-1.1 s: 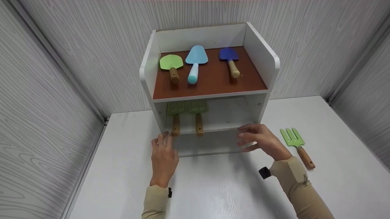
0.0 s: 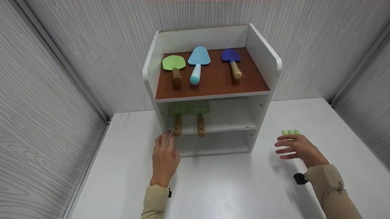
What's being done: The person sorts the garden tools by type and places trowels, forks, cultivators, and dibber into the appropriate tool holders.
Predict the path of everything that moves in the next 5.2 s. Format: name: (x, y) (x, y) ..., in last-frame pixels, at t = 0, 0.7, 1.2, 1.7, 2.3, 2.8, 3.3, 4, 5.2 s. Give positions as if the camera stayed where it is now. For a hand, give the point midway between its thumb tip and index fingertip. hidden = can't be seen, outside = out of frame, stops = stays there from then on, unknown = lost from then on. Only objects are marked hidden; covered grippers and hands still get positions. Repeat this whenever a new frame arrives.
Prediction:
green garden fork with wooden handle: (297, 147) (297, 147) (297, 147) (297, 147) (300, 149) (299, 147) (293, 144) (285, 141) (279, 140)
right hand: (275, 138) (294, 137) (301, 137) (306, 141) (302, 150) (299, 148) (294, 145) (287, 144) (279, 145)

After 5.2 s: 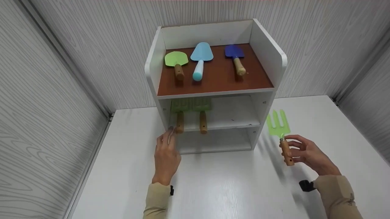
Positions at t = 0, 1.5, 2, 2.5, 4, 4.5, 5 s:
green garden fork with wooden handle: (282, 137) (276, 146) (270, 146) (262, 142) (250, 124) (240, 118) (235, 112)
right hand: (282, 143) (276, 151) (270, 151) (264, 148) (250, 129) (240, 121) (234, 114)

